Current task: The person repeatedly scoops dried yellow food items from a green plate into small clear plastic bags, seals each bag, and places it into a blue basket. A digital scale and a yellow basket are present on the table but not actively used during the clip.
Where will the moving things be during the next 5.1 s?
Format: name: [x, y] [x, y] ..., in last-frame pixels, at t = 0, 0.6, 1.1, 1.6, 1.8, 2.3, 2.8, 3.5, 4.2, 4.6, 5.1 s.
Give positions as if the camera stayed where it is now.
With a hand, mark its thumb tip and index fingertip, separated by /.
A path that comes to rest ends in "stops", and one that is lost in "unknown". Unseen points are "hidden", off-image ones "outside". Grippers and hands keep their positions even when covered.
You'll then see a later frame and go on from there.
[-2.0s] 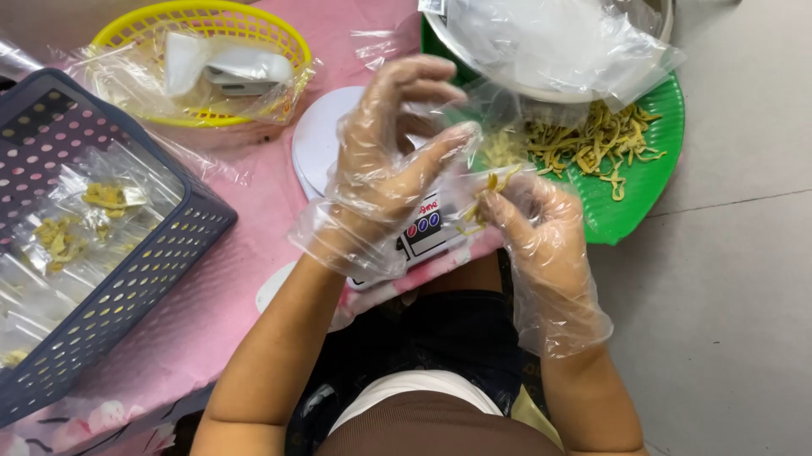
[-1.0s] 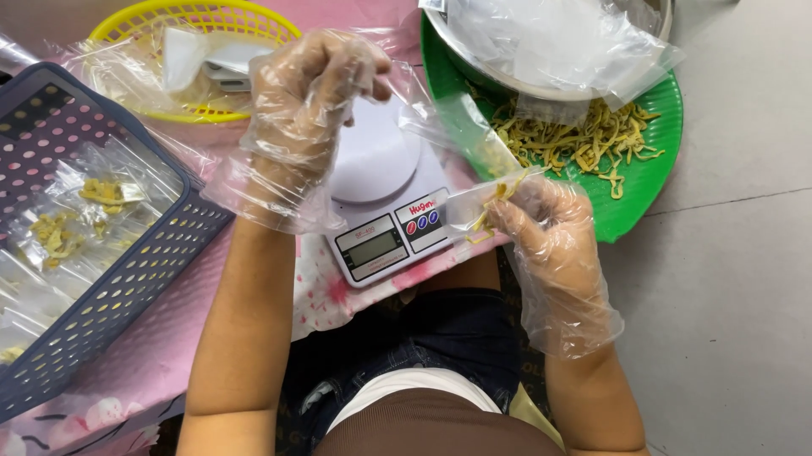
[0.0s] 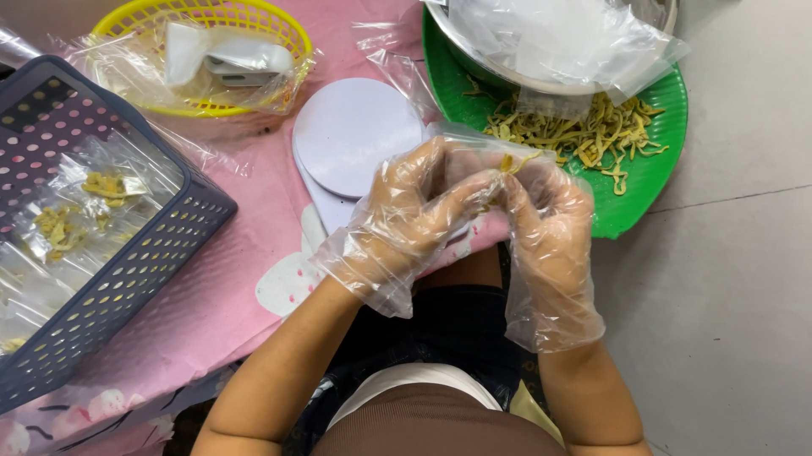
small clear bag of dried yellow strips: [495, 171] [492, 182] [500, 186] [498, 192] [502, 187] [494, 176] [489, 165] [483, 181] [476, 191] [478, 170] [406, 155]
left hand: [486, 179]/[477, 182] [466, 169]/[456, 172] [485, 181]/[470, 177] [481, 173]/[468, 168] [476, 169]/[467, 169] [471, 151]/[457, 160] [470, 152]/[449, 131] [469, 149]/[459, 162] [467, 154]/[452, 174] [457, 160]/[451, 164] [389, 181]/[375, 179]
right hand: [498, 176]/[500, 193] [512, 179]/[513, 194] [529, 191]/[530, 201] [517, 202]/[520, 219] [538, 191]/[544, 193] [507, 171]/[513, 192] [503, 162]/[507, 186] [518, 151]/[503, 178] [492, 168]/[494, 166] [500, 153]/[501, 159] [426, 154]/[429, 166]

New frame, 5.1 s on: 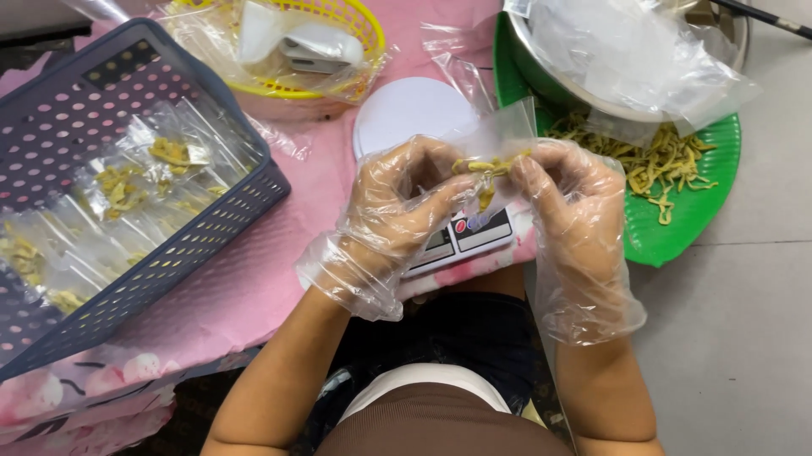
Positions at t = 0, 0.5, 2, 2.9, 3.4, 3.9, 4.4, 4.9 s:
small clear bag of dried yellow strips: [492, 158] [304, 136] [197, 201] stops
long clear plastic bag: hidden hidden hidden hidden hidden [317, 36] outside outside
left hand: [476, 182]/[460, 178] [289, 151]/[265, 169] [193, 203]/[135, 223] [275, 93]/[248, 89] [309, 52]/[288, 47] [316, 57]/[303, 11] outside [359, 19]/[341, 24]
right hand: [516, 160]/[510, 172] [314, 140]/[335, 158] [228, 180]/[217, 181] [312, 51]/[309, 27] [338, 55]/[341, 49] [320, 12]/[333, 14] outside outside/[612, 2]

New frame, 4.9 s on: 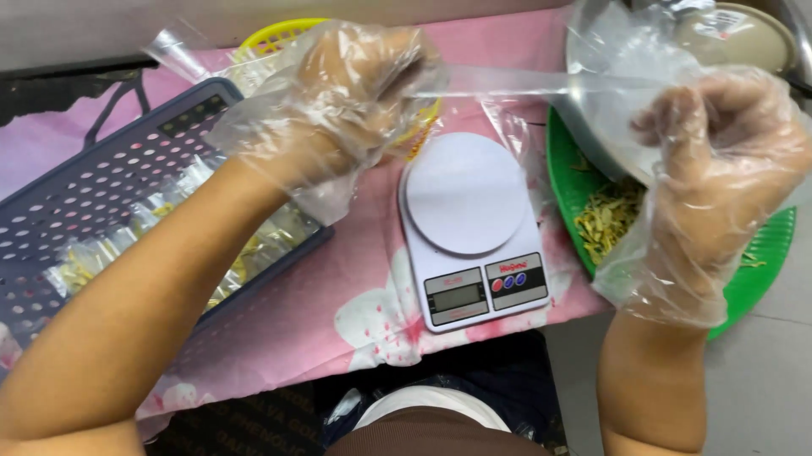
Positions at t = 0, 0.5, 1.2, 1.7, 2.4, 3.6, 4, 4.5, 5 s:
long clear plastic bag: [539, 84] [659, 193] [664, 317] [639, 329] [650, 202] [664, 258] [677, 279] [651, 279] [653, 295]
left hand: [420, 86]/[401, 90] [631, 115]/[608, 128] [753, 265]/[668, 260] [762, 204]/[671, 223] [624, 115]/[552, 174] [664, 252]/[633, 255] [696, 285]/[674, 281] [672, 254]/[647, 268] [710, 269]/[687, 278]
right hand: [676, 81]/[685, 101] [733, 224]/[727, 242] [784, 318]/[719, 269] [706, 266]/[705, 227] [699, 257]/[682, 277] [693, 273]/[675, 281] [721, 282]/[694, 307] [670, 267]/[663, 286] [685, 282]/[664, 304]

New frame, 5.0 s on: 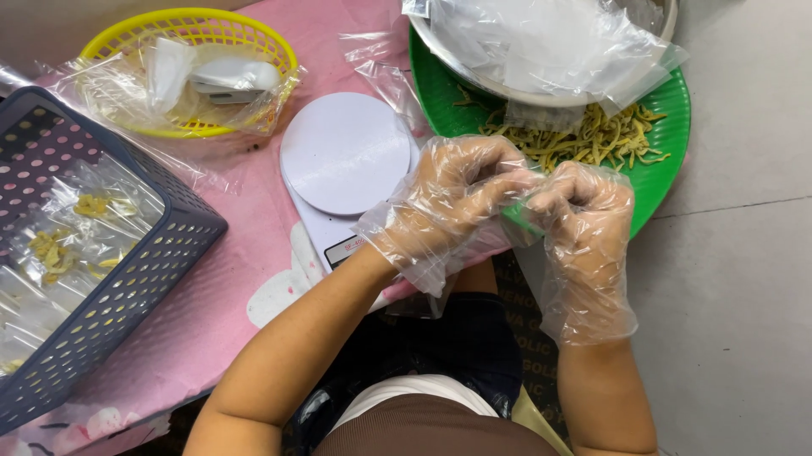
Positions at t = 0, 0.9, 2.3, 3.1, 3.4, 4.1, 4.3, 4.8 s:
long clear plastic bag: [507, 213] [501, 206] [486, 209] [493, 199] [497, 180] [491, 156] [501, 158] [487, 161]
left hand: [535, 170]/[525, 185] [523, 153]/[487, 196] [520, 127]/[508, 152] [539, 117]/[521, 138] [521, 100]/[509, 120] [464, 124]/[451, 157] [477, 125]/[456, 158] [471, 121]/[451, 152]
right hand: [531, 191]/[538, 222] [539, 173]/[541, 186] [524, 198]/[524, 208] [506, 218]/[502, 228] [508, 192]/[513, 196] [545, 177]/[531, 200] [545, 193]/[531, 181] [515, 184]/[505, 137]

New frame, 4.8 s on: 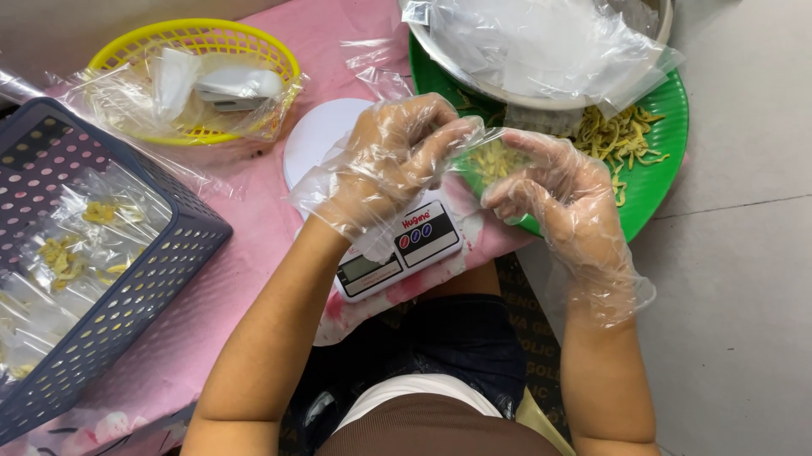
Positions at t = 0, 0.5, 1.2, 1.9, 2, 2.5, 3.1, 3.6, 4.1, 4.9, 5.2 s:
long clear plastic bag: [488, 162] [486, 156] [494, 150] [489, 145] [491, 146] [492, 146] [496, 144] [501, 143] [514, 141] [507, 145] [520, 148]
pinch of dried yellow strips: hidden hidden hidden hidden hidden [535, 167] [545, 134] [591, 123] [562, 134] [560, 132] [542, 127]
left hand: [472, 123]/[454, 153] [503, 185]/[474, 118] [484, 182]/[495, 114] [479, 177]/[483, 122] [482, 175]/[483, 123] [485, 180]/[489, 118] [486, 177]/[495, 116] [490, 175]/[502, 113] [518, 165]/[527, 116] [517, 128]/[526, 104] [522, 141]/[537, 136]
right hand: [516, 184]/[507, 138] [505, 166]/[498, 128] [496, 164]/[489, 155] [540, 146]/[541, 138] [519, 170]/[526, 145] [500, 170]/[514, 162] [566, 140]/[567, 132] [619, 122]/[613, 120] [586, 131]/[577, 130] [584, 135]/[577, 133] [553, 144]/[553, 137]

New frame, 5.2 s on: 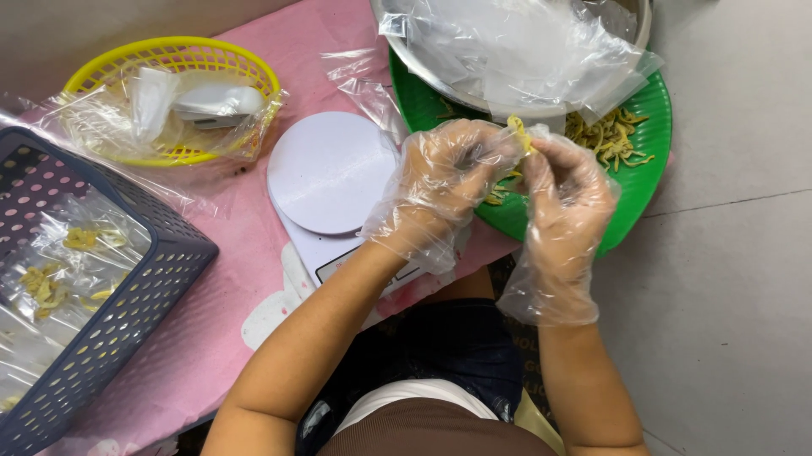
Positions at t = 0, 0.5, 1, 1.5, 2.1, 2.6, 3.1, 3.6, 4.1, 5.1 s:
long clear plastic bag: [497, 158] [490, 159] [487, 156] [499, 173] [509, 184] [520, 186] [522, 177] [524, 174] [526, 185] [519, 178]
pinch of dried yellow strips: [520, 134] [516, 135] [563, 134] [540, 173] [547, 191] [535, 188] [535, 177] [521, 181] [519, 179] [514, 175]
left hand: [499, 151]/[513, 145] [507, 164]/[514, 152] [499, 175]/[498, 144] [510, 181]/[511, 134] [514, 176]/[531, 140] [524, 179]/[539, 141] [523, 197]/[536, 131] [537, 189]/[535, 116] [520, 168]/[543, 105] [544, 179]/[516, 161]
right hand: [532, 151]/[532, 144] [514, 154]/[525, 141] [572, 147]/[575, 137] [562, 180]/[560, 168] [571, 200]/[568, 181] [549, 193]/[548, 178] [544, 174]/[562, 159] [534, 185]/[536, 180] [518, 173]/[525, 174] [532, 170]/[539, 152]

